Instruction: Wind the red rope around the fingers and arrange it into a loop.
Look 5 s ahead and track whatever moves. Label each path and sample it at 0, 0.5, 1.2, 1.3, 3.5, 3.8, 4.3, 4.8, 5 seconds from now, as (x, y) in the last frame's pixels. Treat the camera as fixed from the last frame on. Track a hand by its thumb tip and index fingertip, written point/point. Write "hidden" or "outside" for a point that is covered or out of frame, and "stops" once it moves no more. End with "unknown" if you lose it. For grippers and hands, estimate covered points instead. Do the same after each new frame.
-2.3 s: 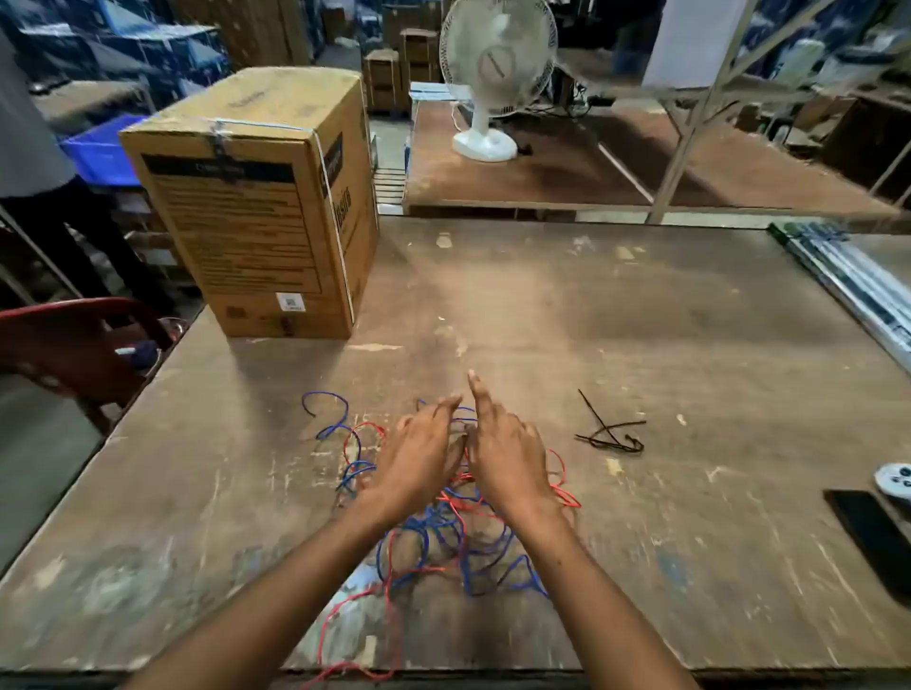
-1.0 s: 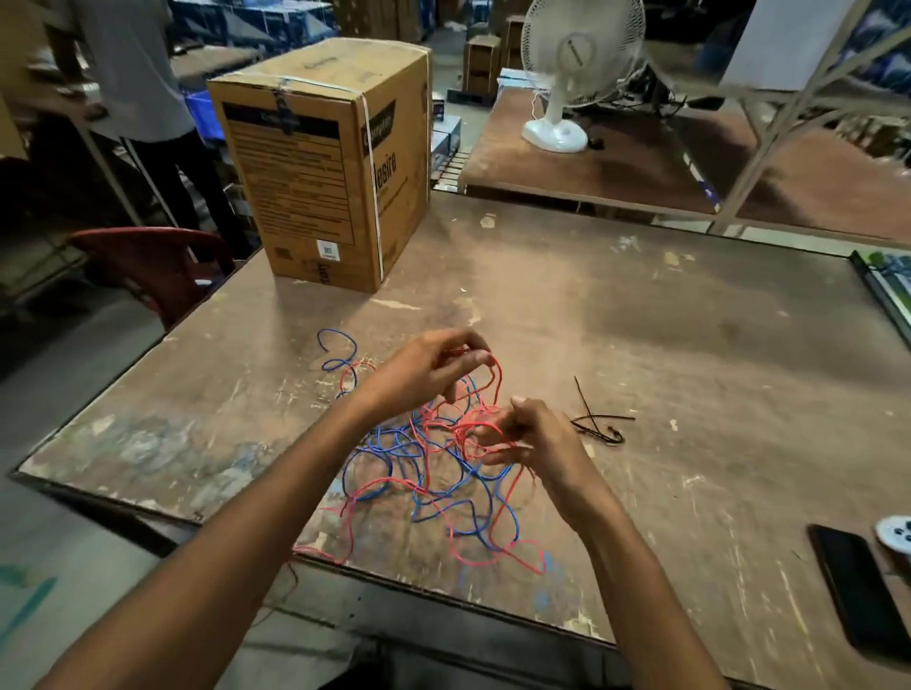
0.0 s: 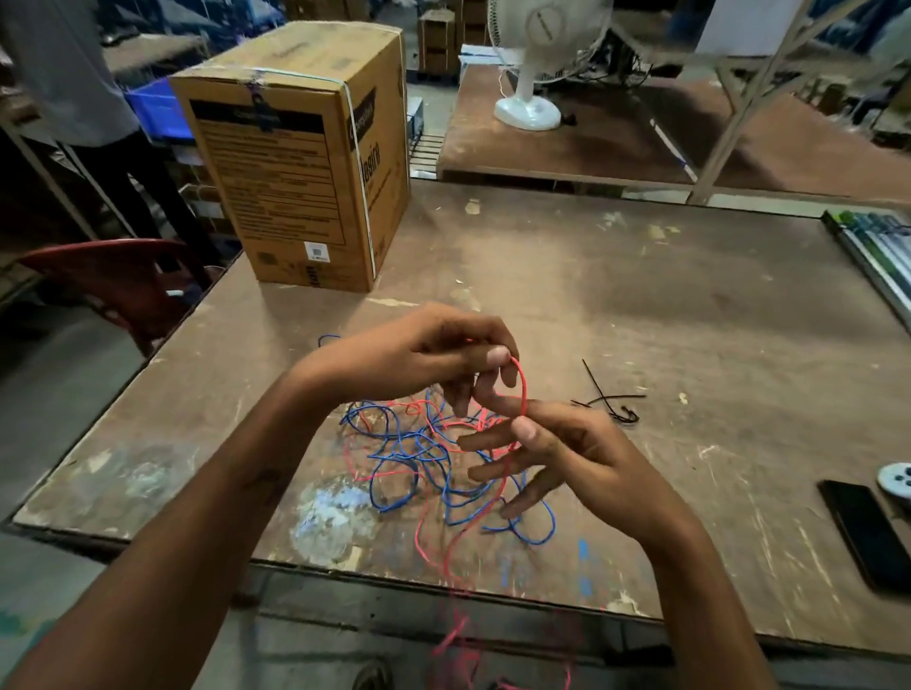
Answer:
red rope: (518, 413) (532, 383) (461, 497) (459, 499) (511, 353) (561, 426) (514, 338) (481, 375) (479, 369)
left hand: (498, 349)/(503, 371) (491, 354)/(502, 378) (389, 531)/(390, 502) (401, 506)/(394, 497) (530, 360)/(546, 322) (510, 387)/(545, 413) (518, 340)/(571, 344) (482, 381)/(516, 419) (478, 366)/(508, 415)
right hand: (520, 421)/(481, 401) (540, 384)/(506, 386) (490, 405)/(464, 402) (473, 418)/(454, 426) (493, 448)/(474, 448) (594, 448)/(564, 453) (484, 430)/(474, 446) (547, 312)/(527, 329) (488, 354)/(481, 368)

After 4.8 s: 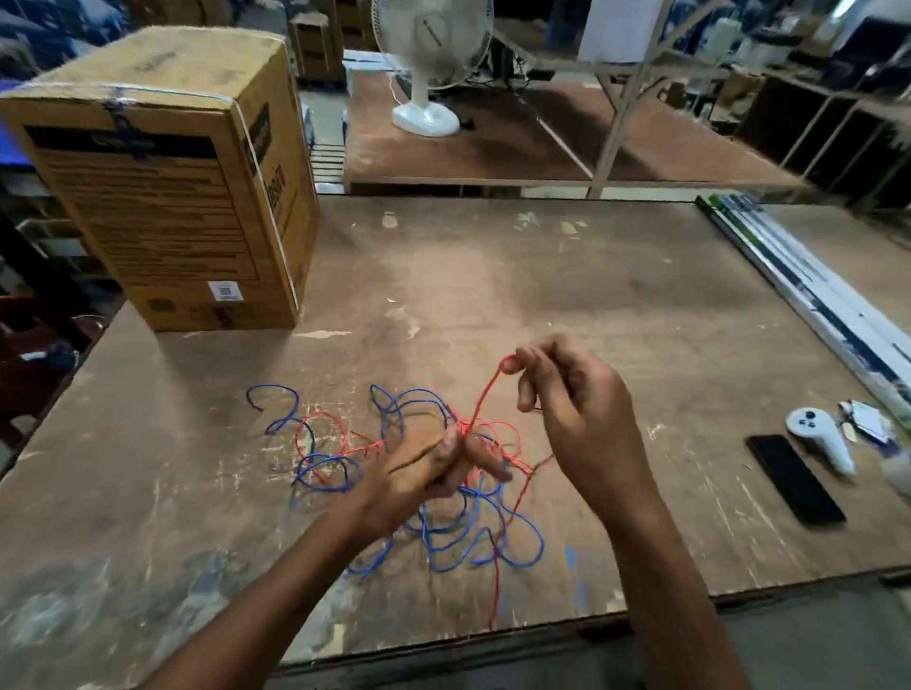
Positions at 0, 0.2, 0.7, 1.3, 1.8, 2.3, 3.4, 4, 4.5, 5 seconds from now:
red rope: (470, 424) (465, 415) (457, 408) (447, 376) (505, 421) (503, 414) (450, 410) (488, 462) (439, 435) (447, 422)
left hand: (462, 423)/(504, 457) (467, 416)/(501, 459) (463, 400)/(491, 431) (470, 379)/(488, 385) (506, 405)/(552, 457) (488, 401)/(522, 450) (447, 364)/(526, 375) (482, 430)/(525, 470) (410, 393)/(454, 403) (413, 383)/(456, 388)
right hand: (526, 344)/(508, 365) (458, 389)/(455, 407) (516, 400)/(480, 414) (470, 529)/(446, 525) (485, 416)/(482, 424) (544, 382)/(526, 398) (469, 469)/(463, 489) (544, 315)/(530, 327) (589, 409)/(574, 419) (576, 464)/(587, 486)

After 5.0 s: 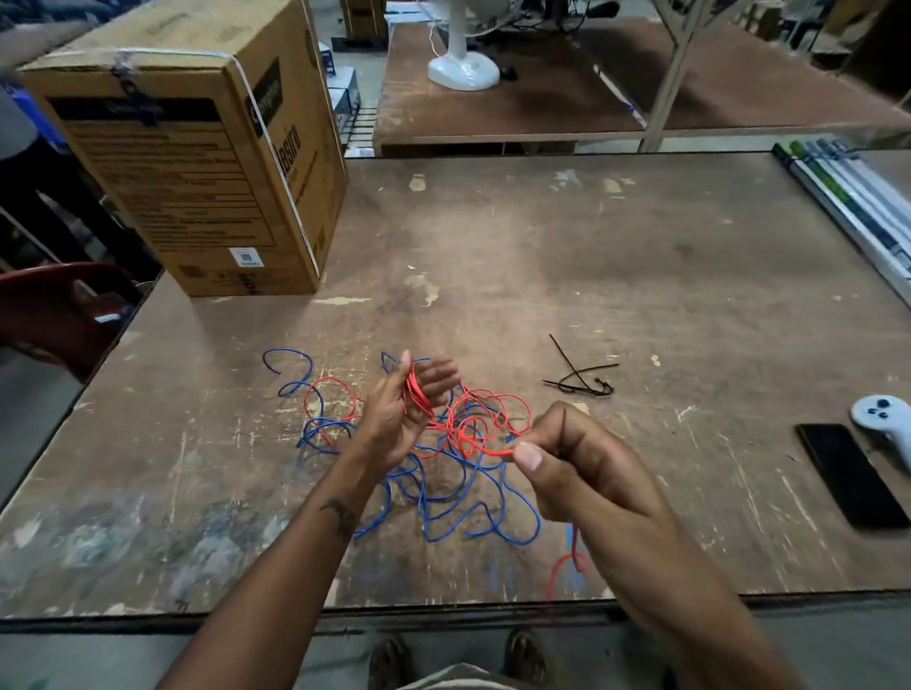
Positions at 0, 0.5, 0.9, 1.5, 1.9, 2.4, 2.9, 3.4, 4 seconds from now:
red rope: (419, 394) (414, 387) (420, 364) (444, 364) (477, 395) (456, 378) (453, 409) (435, 388) (449, 418)
left hand: (407, 352)/(447, 358) (416, 350)/(433, 351) (419, 327)/(450, 334) (450, 325)/(471, 339) (493, 359)/(494, 402) (450, 323)/(502, 355) (454, 366)/(493, 431) (427, 353)/(478, 387) (440, 386)/(486, 441)
right hand: (521, 448)/(533, 473) (486, 444)/(505, 446) (512, 418)/(524, 435) (517, 453)/(530, 453) (508, 400)/(536, 361) (464, 447)/(442, 442) (504, 339)/(483, 363) (445, 493)/(428, 508) (453, 390)/(456, 400)

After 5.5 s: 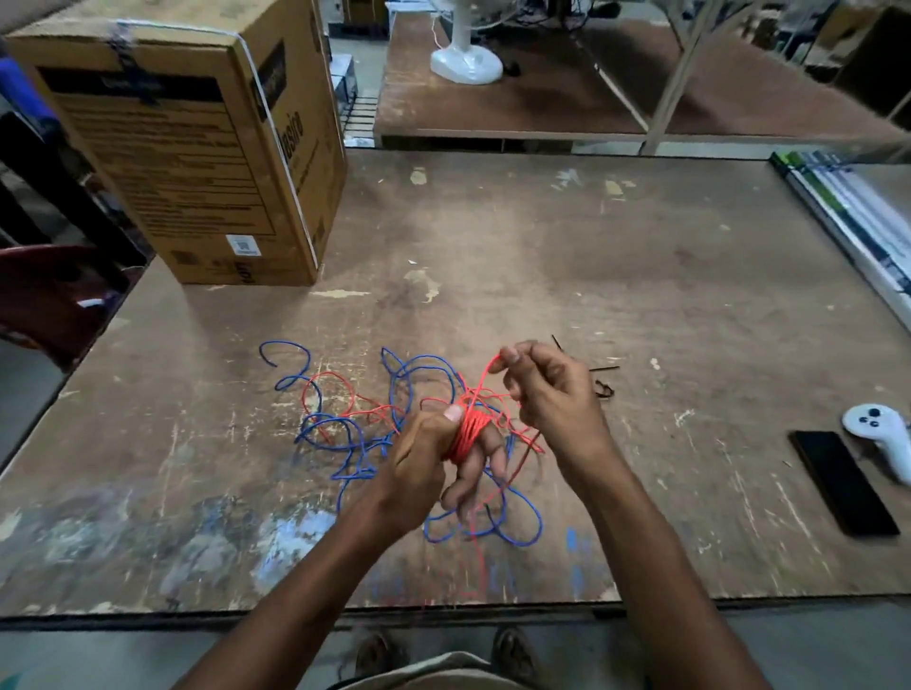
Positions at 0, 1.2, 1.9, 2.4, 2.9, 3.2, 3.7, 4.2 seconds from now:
red rope: (468, 431) (426, 388) (438, 415) (453, 408) (440, 398) (447, 392) (451, 435) (466, 420)
left hand: (465, 400)/(508, 457) (418, 350)/(465, 399) (446, 383)/(466, 457) (454, 385)/(478, 442) (442, 360)/(483, 413) (443, 364)/(487, 403) (456, 398)/(485, 469) (463, 396)/(507, 442)
right hand: (506, 344)/(492, 365) (427, 492)/(400, 495) (461, 438)/(434, 433) (476, 428)/(462, 447) (460, 458)/(433, 460) (459, 472)/(431, 470) (484, 428)/(458, 407) (471, 470)/(473, 469)

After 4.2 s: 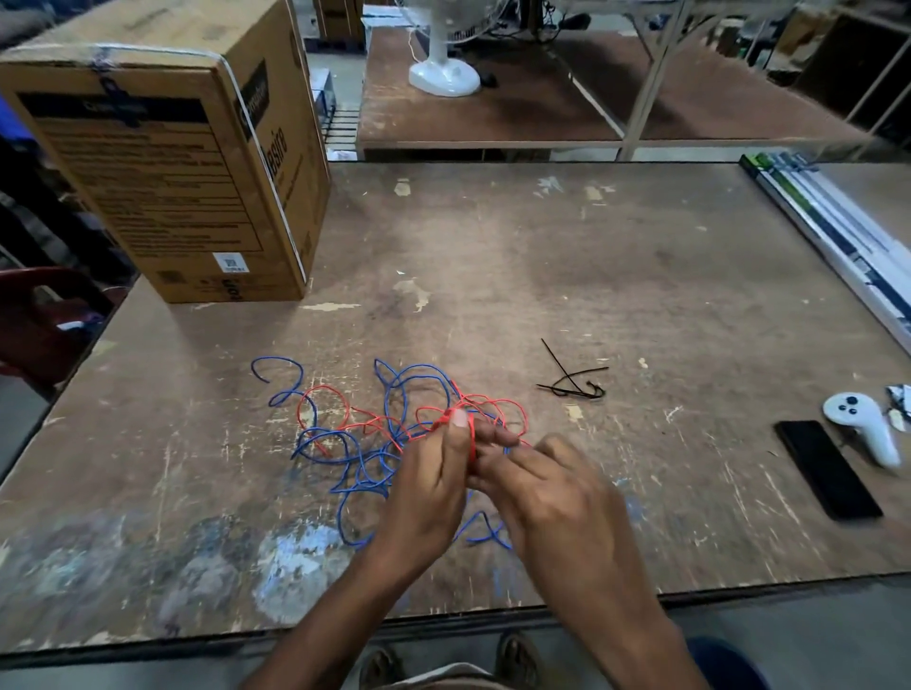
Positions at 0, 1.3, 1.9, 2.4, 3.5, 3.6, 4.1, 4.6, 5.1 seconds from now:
red rope: (465, 427) (484, 497) (471, 497) (465, 481) (457, 425) (455, 420) (423, 423) (503, 385) (556, 368)
left hand: (461, 404)/(506, 446) (499, 474)/(497, 518) (462, 430)/(490, 503) (473, 463)/(509, 479) (422, 377)/(440, 427) (423, 368)/(432, 424) (406, 369)/(413, 406) (489, 343)/(492, 373) (534, 343)/(552, 361)
right hand: (474, 475)/(475, 474) (486, 473)/(506, 456) (474, 478)/(485, 460) (476, 455)/(494, 434) (463, 423)/(476, 424) (461, 423)/(472, 423) (430, 415)/(447, 420) (510, 377)/(522, 369) (575, 368)/(563, 352)

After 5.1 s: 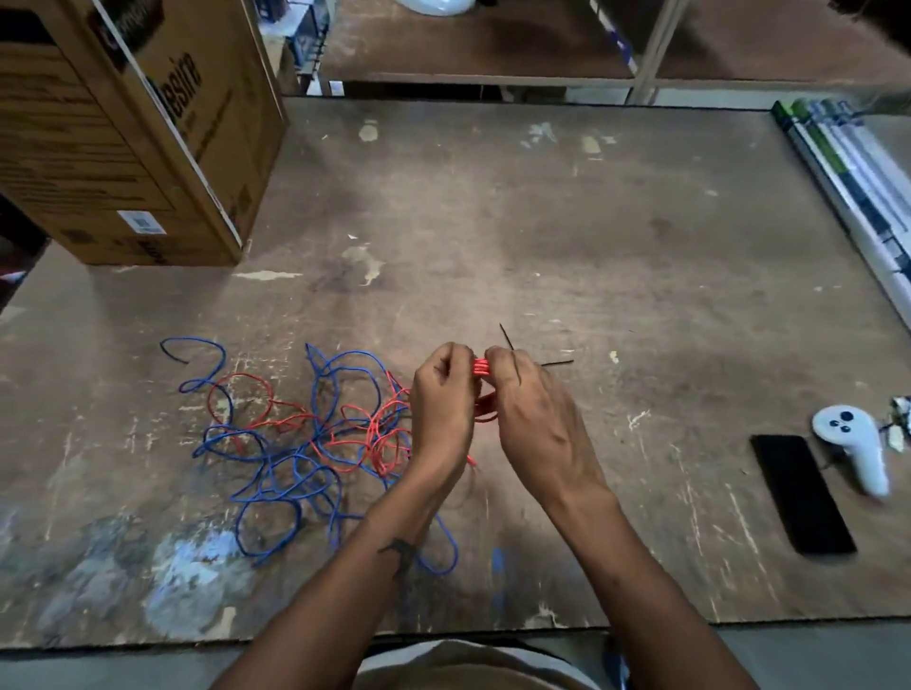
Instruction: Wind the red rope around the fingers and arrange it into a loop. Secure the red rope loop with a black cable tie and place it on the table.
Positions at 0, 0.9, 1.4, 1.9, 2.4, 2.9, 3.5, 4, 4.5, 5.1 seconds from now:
red rope: (483, 381) (507, 370) (492, 360) (491, 355) (498, 357) (477, 372) (442, 372) (415, 378) (387, 384) (356, 389)
black cable tie: (511, 351) (511, 351) (511, 348) (558, 327) (559, 339) (467, 362) (432, 351) (449, 361) (389, 379) (373, 358)
left hand: (461, 347)/(476, 373) (493, 335)/(500, 369) (473, 331)/(470, 360) (472, 325)/(471, 356) (471, 325)/(483, 356) (452, 343)/(456, 369) (429, 348)/(449, 343) (398, 342)/(418, 341) (369, 347)/(385, 346) (367, 351)/(377, 349)
right hand: (505, 382)/(493, 361) (520, 353)/(522, 356) (528, 369)/(525, 365) (548, 341)/(544, 348) (518, 366)/(522, 360) (486, 377)/(481, 377) (453, 374)/(443, 368) (438, 366)/(426, 348) (405, 360)/(402, 358) (387, 357)/(388, 360)

